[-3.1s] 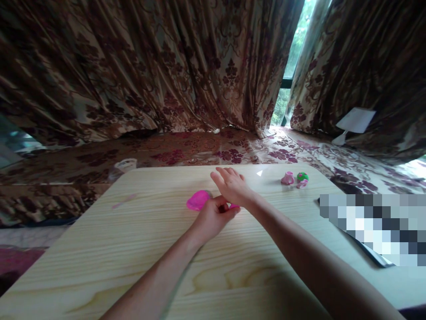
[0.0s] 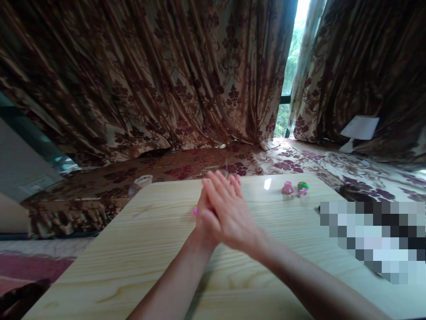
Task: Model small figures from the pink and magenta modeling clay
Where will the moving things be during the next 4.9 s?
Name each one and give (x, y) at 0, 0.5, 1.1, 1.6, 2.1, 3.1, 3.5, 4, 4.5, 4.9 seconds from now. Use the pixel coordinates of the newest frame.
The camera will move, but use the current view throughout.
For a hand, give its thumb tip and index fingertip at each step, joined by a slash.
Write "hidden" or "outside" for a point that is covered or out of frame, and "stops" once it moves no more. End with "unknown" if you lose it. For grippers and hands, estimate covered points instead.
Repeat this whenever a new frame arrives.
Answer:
magenta clay roll: hidden (214, 201) (223, 194) (225, 190) (219, 193) (233, 209) (235, 210) (232, 207) (234, 210) (232, 211)
right hand: (203, 206)/(207, 177) (207, 210)/(209, 180) (213, 204)/(216, 178) (215, 204)/(217, 178) (216, 202)/(218, 178) (240, 208)/(235, 204) (238, 206)/(235, 203) (235, 212)/(233, 198) (234, 211)/(230, 204) (212, 177)/(213, 173)

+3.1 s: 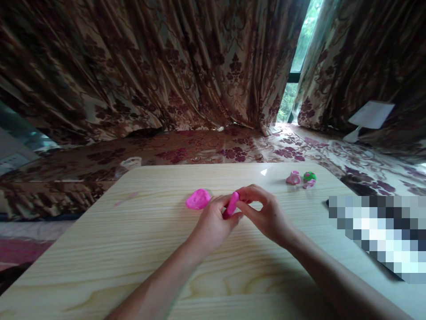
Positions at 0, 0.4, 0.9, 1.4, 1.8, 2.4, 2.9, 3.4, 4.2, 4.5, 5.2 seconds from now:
magenta clay roll: (232, 204) (234, 205) (232, 202) (233, 206) (232, 206) (229, 207) (227, 210) (230, 208) (234, 206) (237, 213) (224, 221)
left hand: (238, 214)/(243, 205) (233, 217)/(236, 214) (234, 211)/(239, 199) (236, 212)/(241, 205) (237, 210)/(238, 215) (234, 210)/(233, 216) (235, 209)/(233, 214) (235, 210)/(234, 212) (229, 210)/(231, 196) (232, 218)/(237, 210) (190, 188)/(197, 179)
right hand: (241, 204)/(235, 199) (239, 202)/(236, 198) (234, 208)/(233, 191) (234, 207)/(228, 198) (207, 164)/(208, 159) (203, 169)/(205, 173) (208, 173)/(210, 179) (216, 169)/(215, 176) (244, 211)/(240, 202) (247, 212)/(241, 202) (215, 230)/(214, 204)

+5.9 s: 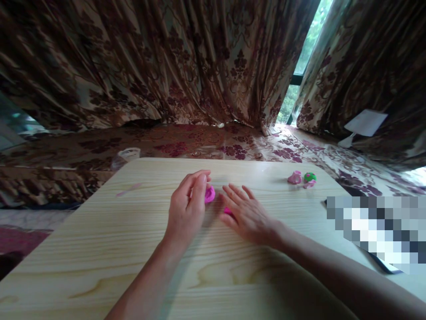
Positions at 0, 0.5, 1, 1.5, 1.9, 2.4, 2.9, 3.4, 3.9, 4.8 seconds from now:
magenta clay roll: (229, 212) (229, 212) (246, 228) (248, 215) (248, 196) (247, 194) (231, 197) (198, 245) (178, 246) (167, 268)
left hand: (205, 179)/(212, 173) (207, 179)/(213, 174) (233, 205)/(236, 203) (237, 220)/(238, 220) (235, 202)/(234, 192) (236, 202)/(236, 189) (229, 195)/(229, 188) (187, 249)/(195, 239) (147, 224)/(158, 210) (142, 220)/(158, 209)
right hand: (223, 220)/(221, 197) (221, 220)/(221, 196) (262, 199)/(253, 192) (263, 218)/(257, 216) (264, 200)/(257, 195) (263, 198)/(257, 192) (245, 212)/(238, 202) (215, 247)/(202, 233) (189, 269)/(180, 241) (179, 298)/(169, 256)

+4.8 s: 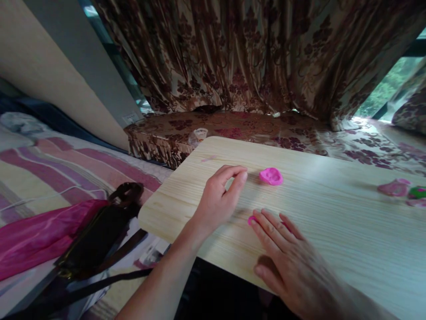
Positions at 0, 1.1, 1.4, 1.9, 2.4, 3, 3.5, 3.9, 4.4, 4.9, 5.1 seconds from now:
magenta clay roll: (253, 220) (274, 220) (288, 223) (387, 170) (385, 166) (376, 165) (376, 165) (375, 167) (370, 173) (369, 173) (365, 173)
left hand: (247, 176)/(253, 173) (260, 214)/(267, 209) (295, 252)/(300, 218) (387, 172)/(377, 166) (381, 171)/(374, 167) (372, 172)/(369, 168) (367, 172)/(365, 170) (369, 171)/(367, 170) (359, 184)/(362, 176) (353, 183)/(351, 183) (351, 184)/(349, 182)
right hand: (258, 245)/(250, 212) (292, 236)/(278, 218) (336, 233)/(319, 213) (409, 213)/(385, 203) (402, 171)/(385, 149) (392, 178)/(377, 153) (388, 180)/(378, 153) (388, 179)/(377, 153) (377, 173)/(374, 161) (372, 176)/(371, 162) (369, 176)/(362, 168)

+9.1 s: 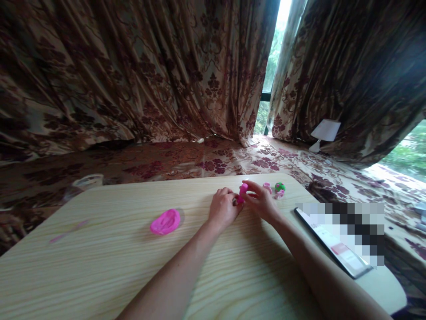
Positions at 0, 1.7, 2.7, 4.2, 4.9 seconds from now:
magenta clay roll: (242, 194) hidden (244, 208) (238, 216) (238, 216)
flattened magenta clay lump: (166, 222) (166, 222) (166, 222) (189, 248) (184, 244)
left hand: (246, 204)/(242, 200) (217, 192)/(234, 188) (238, 204)/(232, 190) (189, 245)/(197, 231) (181, 235)/(190, 226)
right hand: (243, 193)/(242, 182) (202, 216)/(200, 190) (247, 195)/(241, 195) (199, 235)/(195, 240) (195, 259)/(191, 220)

